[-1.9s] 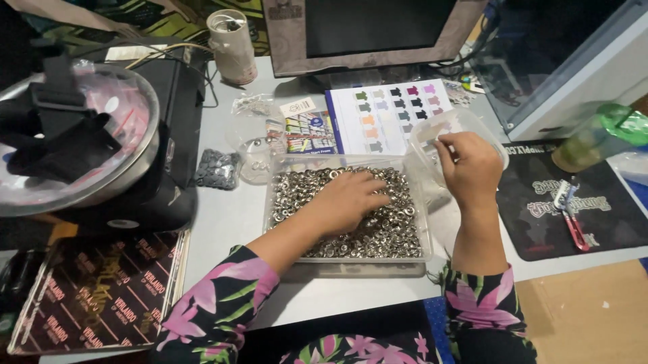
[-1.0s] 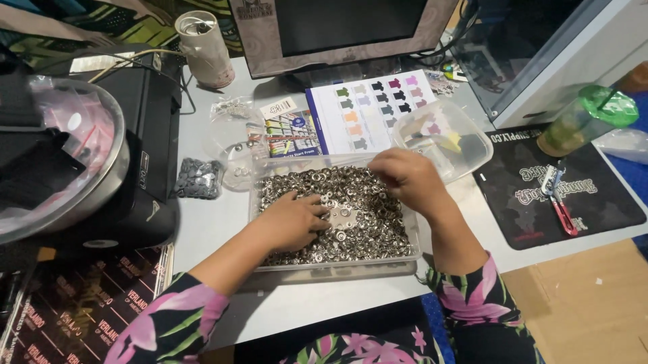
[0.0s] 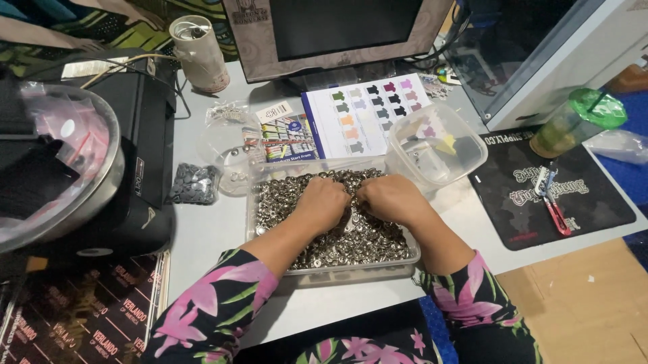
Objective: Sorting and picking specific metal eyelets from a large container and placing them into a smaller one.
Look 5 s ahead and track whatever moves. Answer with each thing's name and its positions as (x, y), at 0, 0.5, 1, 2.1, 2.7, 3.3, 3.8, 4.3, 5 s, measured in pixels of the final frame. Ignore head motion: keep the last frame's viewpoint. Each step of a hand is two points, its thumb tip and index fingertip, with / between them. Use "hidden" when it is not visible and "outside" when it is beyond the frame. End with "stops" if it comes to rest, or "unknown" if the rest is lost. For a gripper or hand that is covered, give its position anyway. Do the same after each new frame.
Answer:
small silver metal eyelet: hidden hidden (356, 182) (356, 196) (439, 132) hidden hidden hidden hidden
small silver metal eyelet: hidden hidden hidden hidden (399, 166) (381, 161) (411, 146) hidden hidden
left hand: (340, 202)/(339, 207) (341, 204)/(341, 206) (345, 195)/(349, 193) (344, 209)/(343, 209) (393, 173)/(400, 172) (374, 181)/(383, 168) (383, 185)/(394, 164) (333, 216)/(334, 216) (336, 206)/(334, 212)
right hand: (369, 205)/(365, 208) (358, 196)/(361, 193) (360, 186)/(353, 180) (362, 213)/(361, 207) (445, 137)/(440, 133) (382, 164)/(378, 161) (409, 151)/(411, 145) (373, 200)/(368, 197) (371, 215)/(370, 217)

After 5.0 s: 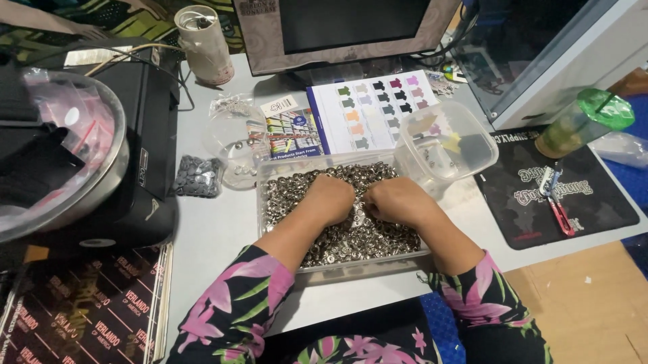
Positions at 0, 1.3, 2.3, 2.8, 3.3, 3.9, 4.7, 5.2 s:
small silver metal eyelet: hidden (380, 171) (379, 179) (394, 164) (437, 134) hidden hidden hidden
left hand: (339, 202)/(337, 208) (369, 182)/(376, 150) (368, 177)/(372, 175) (363, 182)/(369, 179) (344, 202)/(351, 199) (317, 187)/(317, 189) (359, 193)/(368, 196) (336, 195)/(337, 189)
right hand: (374, 211)/(374, 213) (382, 176)/(382, 173) (378, 178)/(381, 175) (392, 168)/(396, 167) (439, 136)/(439, 131) (373, 201)/(370, 192) (386, 184)/(378, 178) (382, 201)/(382, 211)

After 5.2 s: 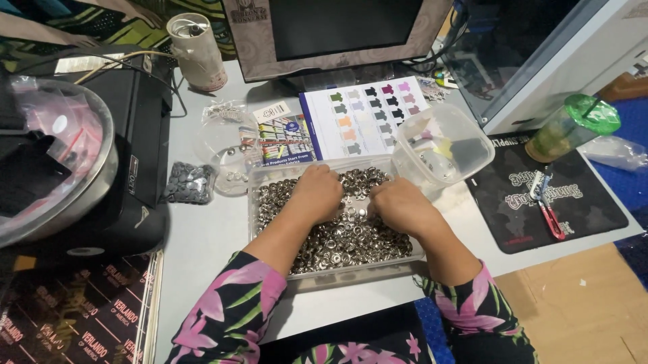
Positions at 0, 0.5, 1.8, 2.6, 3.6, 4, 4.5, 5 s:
small silver metal eyelet: hidden hidden hidden hidden hidden (360, 190) (360, 193) (361, 175)
left hand: (331, 202)/(331, 196) (349, 194)/(347, 198) (353, 184)/(363, 178) (327, 207)/(326, 211) (337, 185)/(336, 188) (327, 189)/(326, 191) (341, 195)/(344, 192) (356, 179)/(360, 178)
right hand: (376, 207)/(377, 218) (379, 195)/(364, 200) (413, 152)/(409, 153) (375, 186)/(359, 183) (369, 216)/(359, 215) (364, 195)/(358, 189) (364, 198)/(358, 191) (361, 181)/(361, 173)

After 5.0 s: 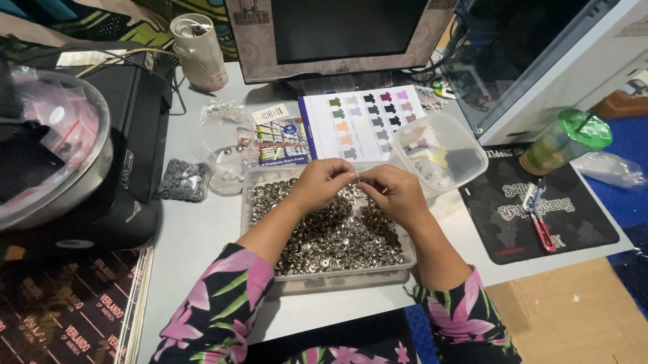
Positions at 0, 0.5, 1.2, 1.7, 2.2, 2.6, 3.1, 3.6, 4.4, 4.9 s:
small silver metal eyelet: (357, 179) (389, 166) hidden hidden hidden hidden hidden hidden hidden hidden
small silver metal eyelet: hidden hidden hidden hidden hidden hidden hidden (359, 174) (386, 158) (380, 159)
left hand: (352, 182)/(356, 182) (336, 180)/(341, 186) (316, 189)/(316, 190) (318, 197)/(317, 199) (327, 189)/(332, 190) (328, 189)/(327, 192) (338, 193)/(335, 197) (355, 176)/(365, 174) (337, 217)/(328, 212) (368, 205)/(373, 199)
right hand: (357, 185)/(358, 177) (386, 167)/(386, 166) (358, 194)/(351, 190) (358, 191)/(355, 187) (362, 188)/(358, 183) (360, 189)/(357, 186) (359, 192)/(355, 187) (363, 182)/(359, 179) (387, 165)/(380, 163) (385, 165)/(378, 165)

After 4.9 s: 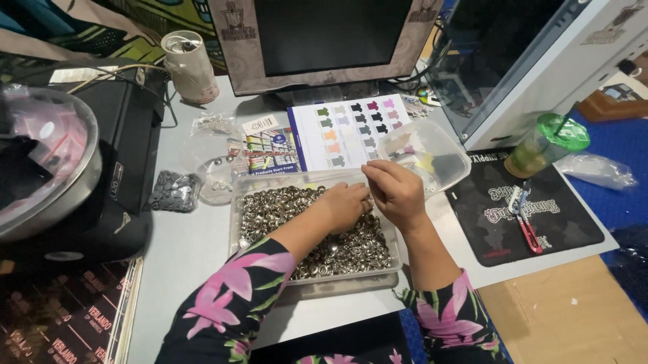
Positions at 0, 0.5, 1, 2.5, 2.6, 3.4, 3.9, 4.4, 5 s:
small silver metal eyelet: (364, 167) (365, 168) (367, 167) (369, 173) (385, 161) (399, 152) hidden hidden hidden
small silver metal eyelet: hidden hidden hidden hidden hidden hidden (356, 181) (394, 161) hidden
left hand: (357, 212)/(363, 206) (314, 224)/(312, 225) (352, 203)/(353, 203) (365, 178)/(373, 173) (363, 192)/(367, 190) (349, 210)/(349, 210) (361, 196)/(363, 199) (362, 195)/(373, 195) (343, 205)/(341, 207)
right hand: (370, 172)/(362, 173) (369, 173)/(362, 173) (370, 172)/(364, 171) (368, 173)/(366, 169) (384, 163)/(382, 161) (402, 157)/(396, 153) (356, 183)/(352, 179) (395, 162)/(391, 159) (365, 179)/(363, 178)

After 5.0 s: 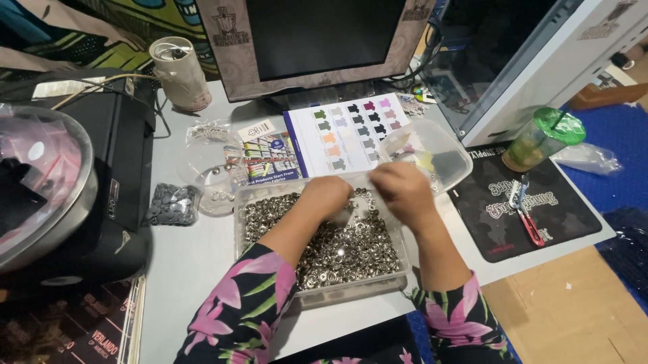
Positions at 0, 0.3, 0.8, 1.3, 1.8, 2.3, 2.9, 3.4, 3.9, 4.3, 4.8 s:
small silver metal eyelet: hidden hidden hidden hidden (343, 154) (368, 162) (404, 144) hidden hidden hidden hidden
left hand: (346, 206)/(344, 208) (343, 203)/(341, 205) (341, 191)/(344, 194) (344, 191)/(346, 192) (339, 149)/(343, 153) (359, 166)/(366, 158) (338, 209)/(342, 209) (327, 208)/(333, 208) (339, 209)/(342, 208) (341, 204)/(341, 210) (348, 201)/(345, 206)
right hand: (369, 179)/(366, 179) (366, 197)/(369, 200) (367, 200)/(370, 200) (371, 204)/(371, 204) (347, 161)/(342, 155) (370, 161)/(370, 157) (406, 150)/(402, 144) (359, 208)/(356, 210) (365, 186)/(358, 191) (365, 188)/(363, 195) (365, 189)/(361, 190)

